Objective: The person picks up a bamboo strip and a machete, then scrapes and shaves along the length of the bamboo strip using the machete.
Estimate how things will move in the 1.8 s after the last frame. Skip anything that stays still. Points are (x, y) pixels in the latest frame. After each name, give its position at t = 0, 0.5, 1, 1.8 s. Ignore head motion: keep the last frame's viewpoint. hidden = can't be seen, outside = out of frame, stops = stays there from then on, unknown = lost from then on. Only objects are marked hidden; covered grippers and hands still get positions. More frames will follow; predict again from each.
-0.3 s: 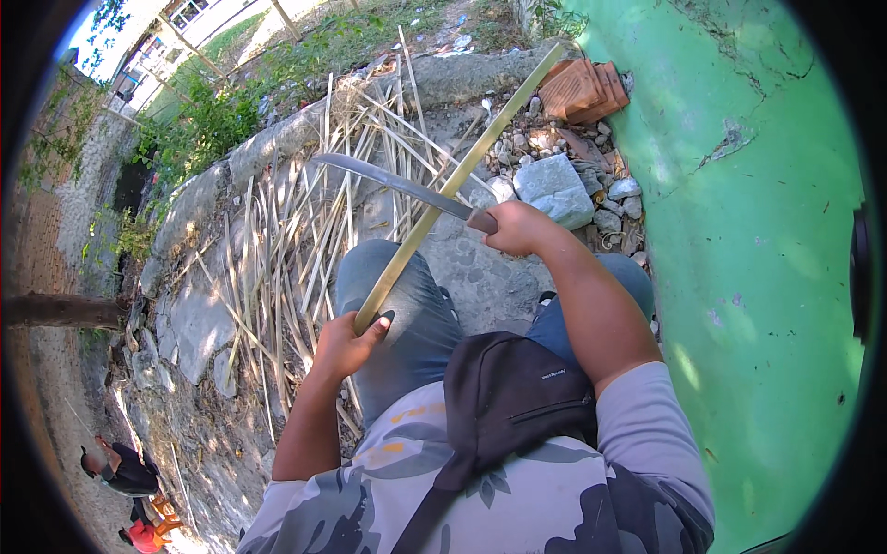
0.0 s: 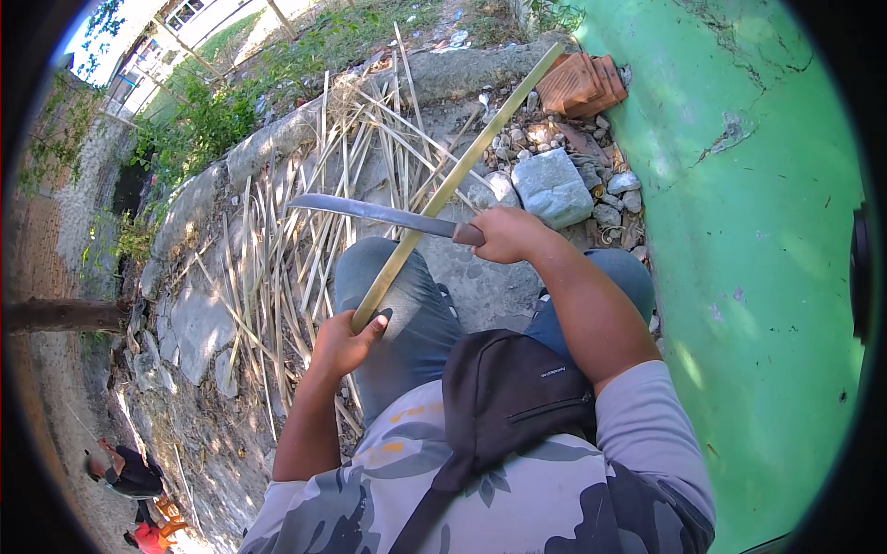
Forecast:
machete with brown handle: (398, 217) (408, 195) (397, 216) (396, 215)

